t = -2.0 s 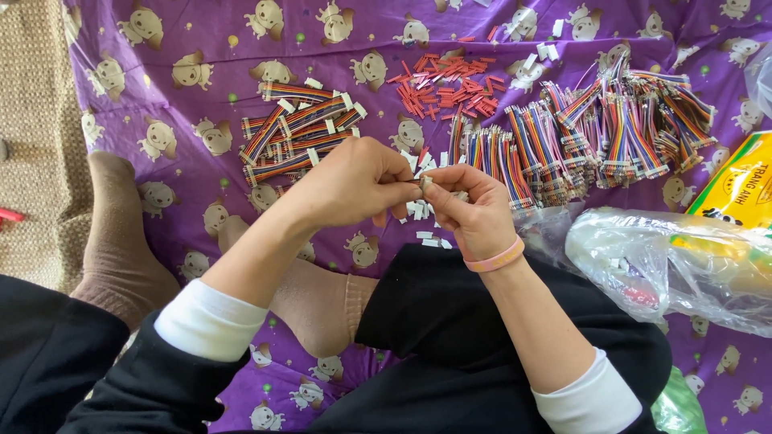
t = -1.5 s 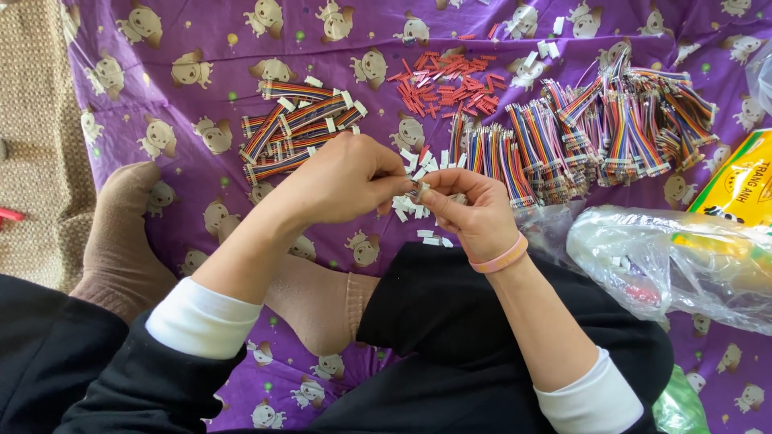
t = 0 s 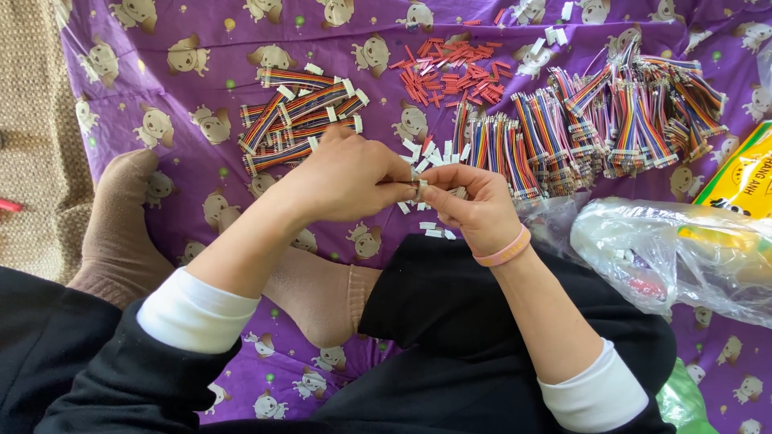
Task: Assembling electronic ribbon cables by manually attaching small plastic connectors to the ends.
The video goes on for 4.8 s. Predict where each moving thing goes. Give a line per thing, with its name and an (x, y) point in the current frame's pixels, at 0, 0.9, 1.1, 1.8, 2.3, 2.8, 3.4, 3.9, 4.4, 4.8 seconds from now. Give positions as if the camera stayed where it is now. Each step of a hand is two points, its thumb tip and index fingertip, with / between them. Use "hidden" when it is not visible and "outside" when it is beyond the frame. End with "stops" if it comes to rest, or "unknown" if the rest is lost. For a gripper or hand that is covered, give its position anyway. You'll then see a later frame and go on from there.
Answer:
rainbow ribbon cable: (408, 186) (331, 126) (313, 113) stops
rainbow ribbon cable: hidden hidden hidden (494, 155) (511, 142) (482, 142) (441, 155) (448, 213) (460, 182) (452, 182)
small white plastic connector: (422, 187) (355, 113) (339, 95) stops
handful of white plastic connectors: (458, 193) (578, 161) (607, 161) hidden hidden hidden hidden hidden hidden hidden
left hand: (401, 192)/(402, 199) (362, 141)/(361, 120) (480, 181)/(474, 177) (474, 158)/(487, 151) (487, 137)/(492, 131) (495, 148)/(508, 164) (442, 123)/(463, 124) (478, 184)/(488, 195) (470, 184)/(472, 192) (451, 183)/(456, 185)
right hand: (422, 193)/(423, 182) (593, 109)/(574, 115) (642, 101)/(613, 111) (507, 155)/(494, 182) (516, 169)/(511, 190) (489, 173)/(481, 179) (446, 201)/(449, 209) (479, 163)/(470, 159) (474, 158)/(469, 164) (464, 158)/(457, 163)

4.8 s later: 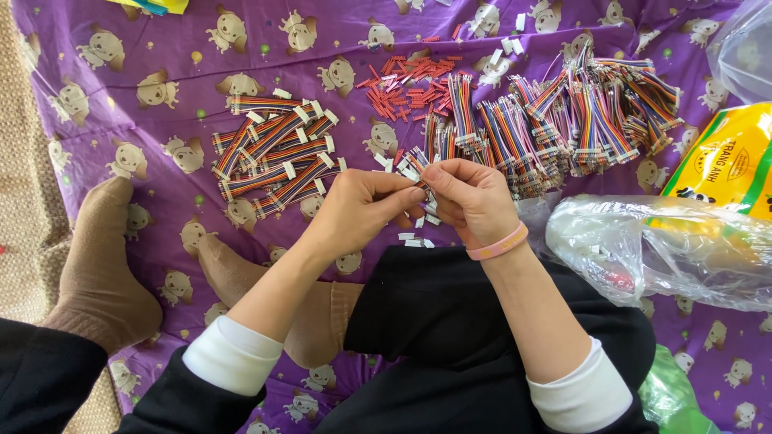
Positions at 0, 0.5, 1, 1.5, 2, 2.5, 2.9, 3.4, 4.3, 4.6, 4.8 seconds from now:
rainbow ribbon cable: (420, 193) (411, 202) (402, 205) (369, 218) (367, 219) (359, 225) (380, 215) (381, 213) (382, 206) stops
small white plastic connector: hidden (422, 196) (419, 201) (410, 205) (406, 207) (403, 210) (406, 208) (401, 209) (410, 199) stops
handful of white plastic connectors: hidden (452, 206) (443, 222) (443, 222) hidden hidden hidden (438, 203) hidden hidden hidden
left hand: (417, 194)/(424, 195) (406, 211)/(414, 209) (400, 216)/(410, 218) (384, 217)/(391, 224) (382, 221)/(391, 229) (382, 224)/(387, 233) (384, 222)/(388, 232) (381, 220)/(383, 231) (377, 196)/(381, 220) stops
right hand: (429, 168)/(423, 173) (435, 189)/(416, 171) (422, 209)/(408, 191) (421, 209)/(411, 192) (415, 209)/(407, 193) (412, 212)/(406, 197) (415, 209)/(408, 196) (407, 212)/(405, 197) (413, 199)/(411, 185) stops

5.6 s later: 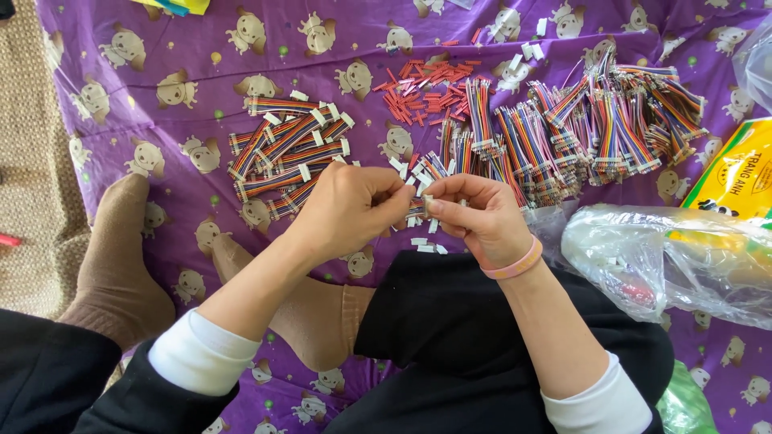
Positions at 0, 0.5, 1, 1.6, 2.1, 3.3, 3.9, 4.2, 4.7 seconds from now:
rainbow ribbon cable: (410, 210) (413, 208) (409, 203) (408, 207) (411, 202) (296, 136) stops
rainbow ribbon cable: hidden hidden hidden hidden hidden (479, 168) (441, 147) (412, 166) (411, 184)
left hand: (401, 193)/(400, 219) (401, 212)/(401, 233) (398, 203)/(397, 219) (399, 206)/(398, 225) (403, 203)/(398, 213) (463, 197)/(471, 194) (458, 174)/(467, 195) (421, 149)/(436, 157) (415, 153)/(432, 152)
right hand: (429, 206)/(430, 192) (430, 205)/(430, 191) (420, 206)/(423, 193) (419, 206)/(420, 194) (425, 201)/(425, 187) (499, 193)/(496, 197) (455, 194)/(446, 196) (419, 210)/(414, 214) (428, 220)/(423, 221)

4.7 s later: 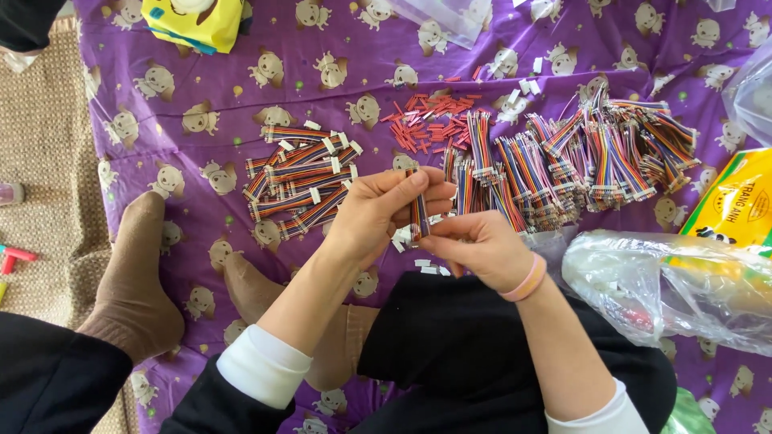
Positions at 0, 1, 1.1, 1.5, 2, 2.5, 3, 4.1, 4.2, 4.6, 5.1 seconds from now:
rainbow ribbon cable: (417, 205) (442, 200) (428, 201) (435, 229) (415, 237) (404, 239) (421, 228) (425, 224) (430, 224) (424, 216) (424, 212)
small white plastic connector: hidden hidden (435, 210) (438, 222) (438, 224) (437, 228) (432, 225) (435, 220) (436, 221) (433, 213) (433, 212)
handful of white plastic connectors: hidden (470, 216) (464, 218) (463, 229) (462, 243) hidden hidden hidden hidden (471, 221) (470, 223)
left hand: (421, 176)/(438, 175) (434, 211)/(441, 210) (423, 209)/(431, 210) (430, 237)/(441, 236) (417, 238)/(421, 246) (415, 238)/(419, 246) (414, 236)/(414, 249) (415, 219)/(420, 241) (416, 224)/(419, 239) (410, 220)/(407, 244) (410, 220)/(404, 240)
right hand: (433, 239)/(428, 240) (475, 186)/(455, 176) (465, 201)/(448, 181) (445, 224)/(434, 197) (449, 227)/(436, 213) (447, 232)/(436, 216) (437, 232)/(433, 215) (438, 224)/(435, 212) (439, 222)/(438, 209) (432, 219)/(432, 206) (431, 219)/(431, 208)

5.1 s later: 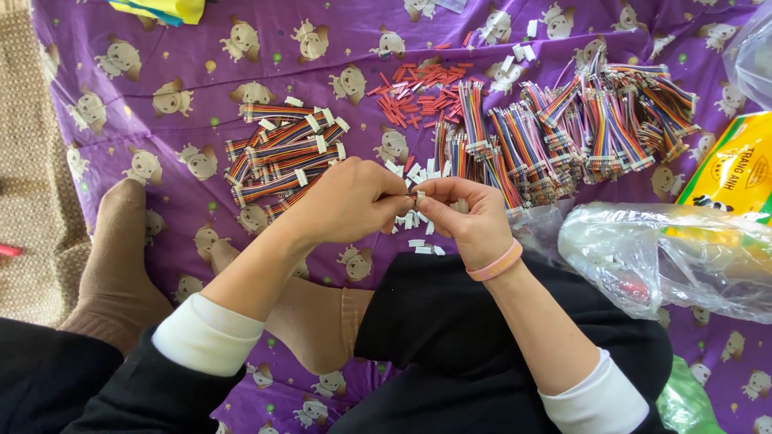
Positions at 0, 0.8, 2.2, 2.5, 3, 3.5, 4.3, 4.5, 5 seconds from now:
rainbow ribbon cable: (410, 197) (412, 191) (275, 161) stops
rainbow ribbon cable: hidden hidden (416, 144) (414, 145) (405, 154) (404, 162) (408, 228) (405, 231) (428, 188)
left hand: (396, 205)/(391, 226) (405, 196)/(400, 200) (417, 158)/(421, 164) (440, 176)/(445, 178) (430, 172)/(440, 178) (423, 169)/(432, 184) (434, 195)/(445, 205) (433, 196)/(442, 213) (433, 194)/(439, 211)
right hand: (419, 203)/(419, 192) (423, 194)/(421, 182) (441, 177)/(418, 179) (430, 189)/(415, 194) (423, 195)/(418, 209) (419, 201)/(417, 216) (437, 173)/(429, 182) (433, 177)/(423, 182) (429, 162)/(426, 170)

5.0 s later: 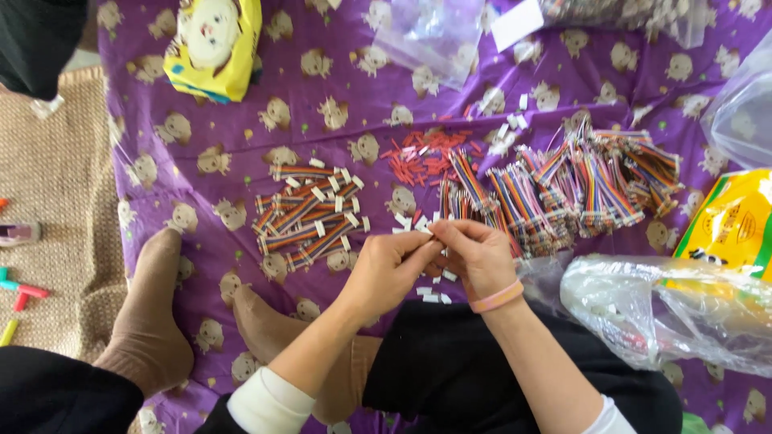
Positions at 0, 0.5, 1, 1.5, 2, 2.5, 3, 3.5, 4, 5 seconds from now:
rainbow ribbon cable: (432, 244) (433, 245) (426, 244) (421, 262) (363, 231) (362, 247) (378, 235) (391, 243) (386, 238) (414, 261)
handful of white plastic connectors: hidden hidden (452, 259) (445, 259) hidden hidden hidden (457, 236) (453, 245) (444, 265)
left hand: (436, 249)/(442, 264) (432, 256)/(441, 254) (421, 251)/(431, 248) (422, 267)/(434, 267) (366, 231)/(373, 232) (357, 253)/(364, 253) (379, 241)/(383, 241) (390, 249)/(394, 247) (386, 240)/(391, 239) (413, 267)/(421, 268)
right hand: (433, 220)/(430, 227) (438, 224)/(434, 235) (443, 221)/(437, 216) (435, 244)/(424, 233) (423, 227)/(416, 223) (384, 236)/(383, 229) (406, 240)/(413, 223) (438, 203)/(433, 210) (413, 230)/(411, 231) (430, 247)/(417, 240)

